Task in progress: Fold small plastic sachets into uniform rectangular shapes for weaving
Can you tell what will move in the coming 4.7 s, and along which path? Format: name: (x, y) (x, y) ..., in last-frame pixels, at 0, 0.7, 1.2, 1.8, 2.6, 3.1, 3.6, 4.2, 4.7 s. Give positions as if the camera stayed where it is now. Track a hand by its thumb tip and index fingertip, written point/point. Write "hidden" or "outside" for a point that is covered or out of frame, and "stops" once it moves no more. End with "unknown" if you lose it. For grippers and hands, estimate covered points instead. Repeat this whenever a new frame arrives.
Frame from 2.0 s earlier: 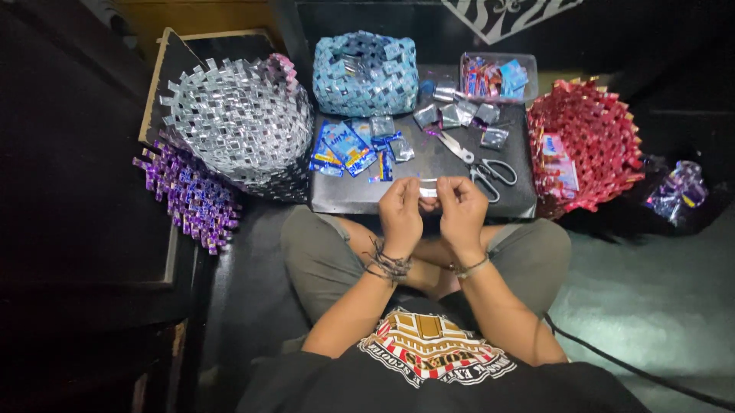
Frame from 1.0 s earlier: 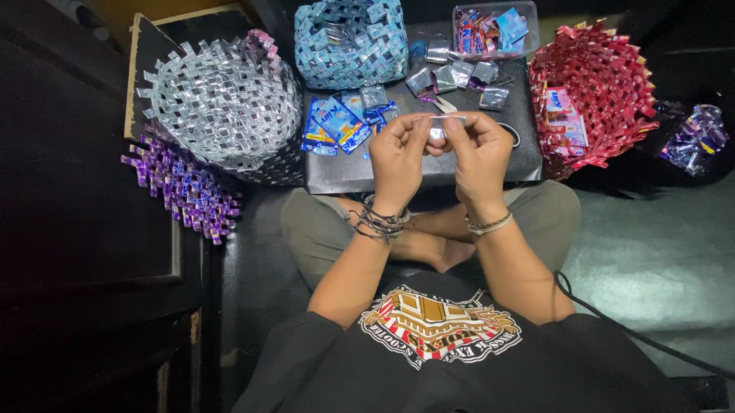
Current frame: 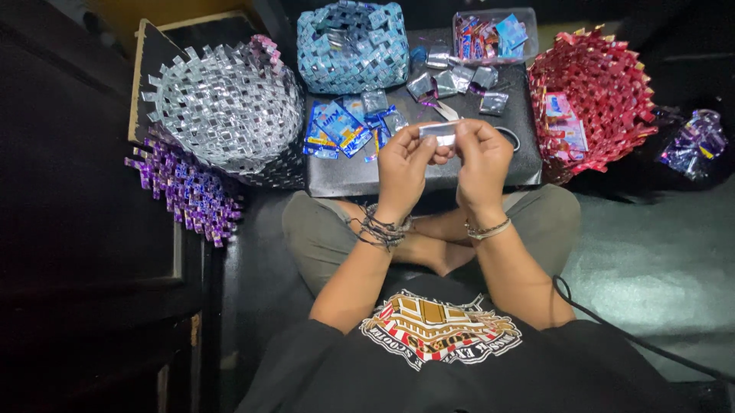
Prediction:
silver and pink foil sachet: (438, 134) (434, 142) (432, 144) (412, 162) (415, 169) (412, 174) (434, 159) (443, 162) (446, 163)
left hand: (432, 137)/(437, 124) (427, 153)/(425, 128) (422, 155)/(423, 136) (403, 159)/(413, 169) (401, 172)/(410, 156) (402, 160)/(406, 159) (422, 150)/(418, 145) (421, 151)/(423, 151) (436, 154)/(442, 148)
right hand: (456, 124)/(450, 131) (456, 134)/(464, 120) (448, 143)/(457, 130) (428, 167)/(418, 157) (428, 165)/(432, 172) (422, 184)/(428, 186) (435, 164)/(450, 146) (466, 163)/(465, 151) (464, 158)/(461, 151)

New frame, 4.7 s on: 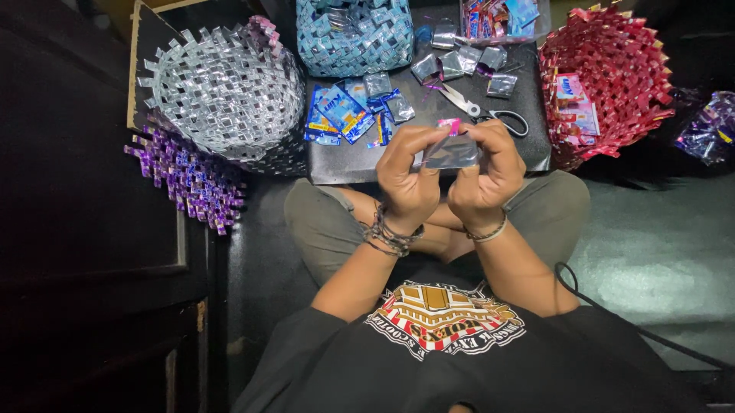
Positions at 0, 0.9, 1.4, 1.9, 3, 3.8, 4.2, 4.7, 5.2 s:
silver and pink foil sachet: (450, 148) (451, 162) (450, 163) (449, 151) (440, 141) (445, 127) (441, 131) (441, 135) (430, 147)
left hand: (440, 138)/(446, 132) (455, 161)/(450, 159) (448, 186)/(432, 164) (442, 149)/(430, 150) (436, 136)/(421, 148) (437, 122)/(437, 129) (433, 123)/(437, 134) (428, 128)/(437, 141) (408, 141)/(419, 157)
right hand: (469, 142)/(466, 135) (456, 170)/(466, 157) (467, 181)/(474, 169) (460, 147)/(465, 155) (445, 136)/(452, 145) (454, 118)/(462, 105) (447, 117)/(448, 127) (457, 117)/(454, 137) (449, 129)/(444, 145)

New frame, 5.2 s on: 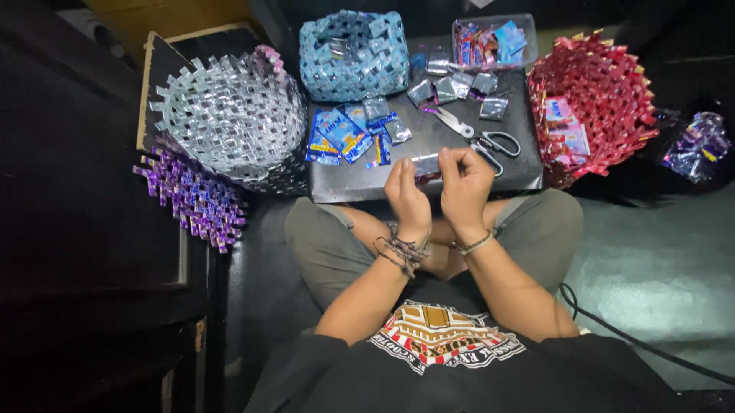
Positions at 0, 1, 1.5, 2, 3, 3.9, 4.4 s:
silver and pink foil sachet: (426, 166) (432, 161) (430, 157) (438, 159) (422, 171) (434, 158) (442, 159)
left hand: (406, 161)/(416, 176) (422, 155)/(421, 170) (402, 150)/(430, 162) (420, 152)/(422, 153) (423, 169)/(420, 164) (425, 156)/(431, 147) (425, 159)/(431, 150)
right hand: (444, 149)/(440, 165) (438, 147)/(437, 160) (453, 140)/(448, 160) (462, 140)/(446, 149) (434, 172)/(438, 165) (445, 154)/(442, 149) (458, 156)/(453, 147)

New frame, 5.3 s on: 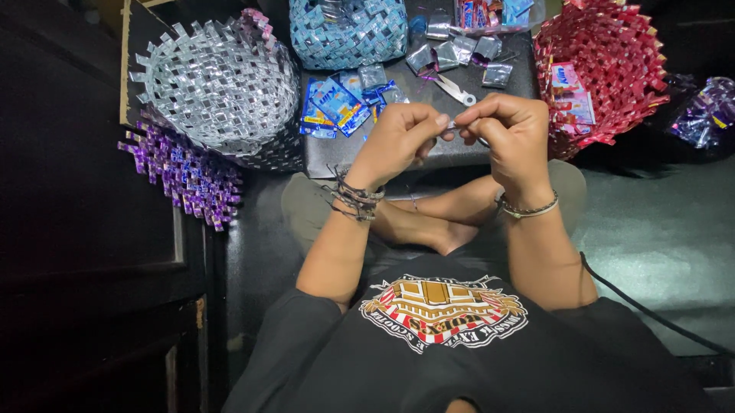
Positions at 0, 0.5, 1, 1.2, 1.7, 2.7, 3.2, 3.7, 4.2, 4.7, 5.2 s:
silver and pink foil sachet: (451, 124) (453, 117) (445, 120) (445, 123) (447, 118) (447, 113) (445, 106) (449, 109) (454, 115) stops
left hand: (448, 117)/(447, 137) (448, 123)/(448, 128) (443, 114)/(443, 135) (446, 106)/(448, 143) (440, 107)/(438, 142) (454, 118)/(451, 132) (442, 111)/(451, 119) (445, 117)/(455, 125) (444, 116)/(457, 135) (446, 126)/(454, 140) (446, 118)/(461, 140)
right hand: (468, 122)/(459, 118) (479, 111)/(459, 93) (449, 110)/(450, 115) (448, 109)/(448, 115) (453, 105)/(450, 112) (467, 92)/(461, 112) (461, 94)/(455, 110) (467, 95)/(464, 108) (468, 96)/(466, 106) (450, 109)/(455, 121) (467, 96)/(464, 108)

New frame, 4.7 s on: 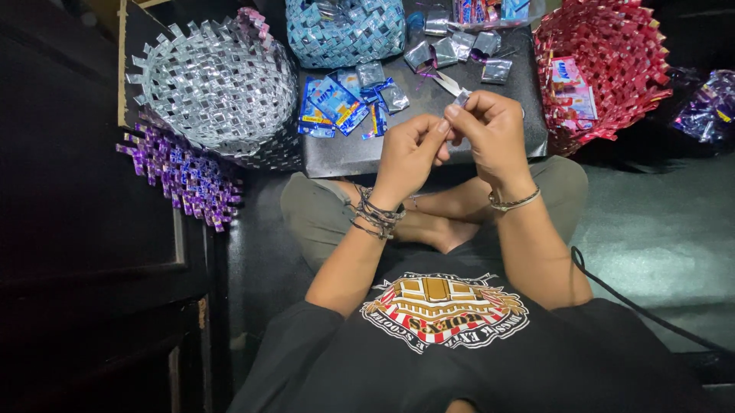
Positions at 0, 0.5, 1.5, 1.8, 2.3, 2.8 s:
left hand: (444, 123)/(453, 138) (444, 115)/(459, 137) (435, 126)/(446, 149) stops
right hand: (448, 106)/(454, 118) (465, 92)/(463, 105) (441, 111)/(450, 120) (455, 101)/(457, 110) (447, 101)/(452, 110) (458, 90)/(450, 109)

